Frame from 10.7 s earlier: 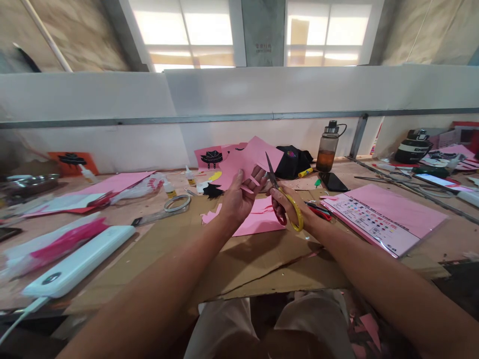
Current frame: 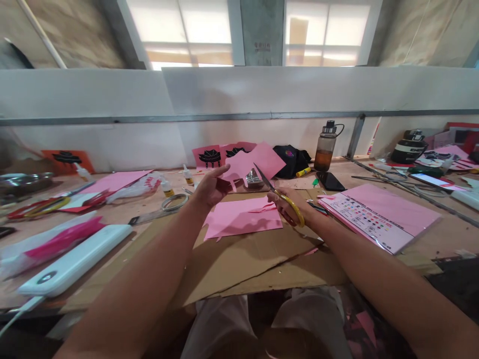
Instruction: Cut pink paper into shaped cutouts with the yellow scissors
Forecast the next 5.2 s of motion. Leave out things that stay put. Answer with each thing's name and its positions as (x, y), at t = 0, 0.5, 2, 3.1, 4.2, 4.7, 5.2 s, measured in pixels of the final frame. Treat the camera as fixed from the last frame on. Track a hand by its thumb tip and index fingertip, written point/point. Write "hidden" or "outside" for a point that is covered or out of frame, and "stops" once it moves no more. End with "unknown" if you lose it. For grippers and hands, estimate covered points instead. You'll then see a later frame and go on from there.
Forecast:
pink paper sheet: (253, 165) (247, 173) (243, 182) stops
left hand: (230, 166)/(228, 166) (229, 174)/(229, 175) (240, 183)/(237, 181) (239, 183)/(234, 186) stops

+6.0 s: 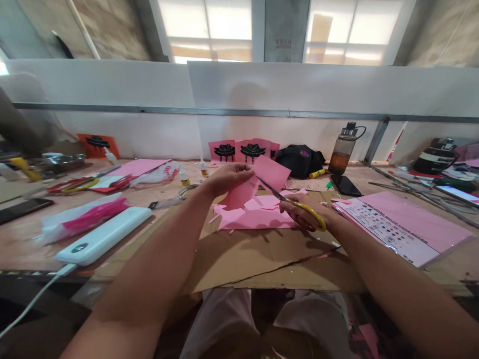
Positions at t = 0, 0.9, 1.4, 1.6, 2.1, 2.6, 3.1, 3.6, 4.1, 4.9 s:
left hand: (256, 175)/(252, 180) (258, 176)/(251, 181) (258, 176)/(251, 182) (258, 176)/(252, 181) (258, 176)/(254, 180) (259, 177)/(253, 180) (258, 177)/(253, 179) (260, 176)/(261, 172) (262, 177)/(263, 171) (266, 175)/(264, 164)
right hand: (276, 207)/(284, 215) (275, 208)/(286, 214) (275, 208)/(286, 213) (278, 207)/(286, 214) (277, 206)/(282, 212) (276, 206)/(282, 211) (277, 205)/(283, 210) (277, 204)/(284, 211) (277, 204)/(283, 209) (278, 203)/(280, 203)

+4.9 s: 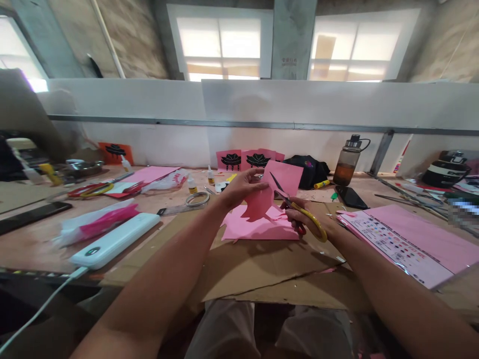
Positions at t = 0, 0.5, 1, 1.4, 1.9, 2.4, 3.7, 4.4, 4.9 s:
left hand: (270, 186)/(269, 174) (273, 188)/(271, 175) (272, 188)/(270, 174) (273, 189)/(272, 173) (272, 189)/(271, 173) (274, 190)/(271, 180) (278, 190)/(263, 186) (278, 190)/(262, 187) (279, 189)/(275, 178)

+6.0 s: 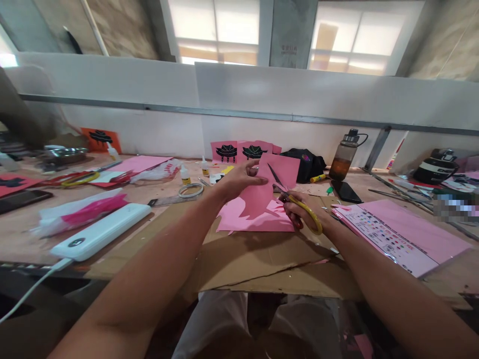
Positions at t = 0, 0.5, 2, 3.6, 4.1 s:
left hand: (271, 183)/(267, 168) (266, 177)/(260, 161) (269, 182)/(266, 163) (273, 184)/(264, 178) (274, 183)/(259, 180)

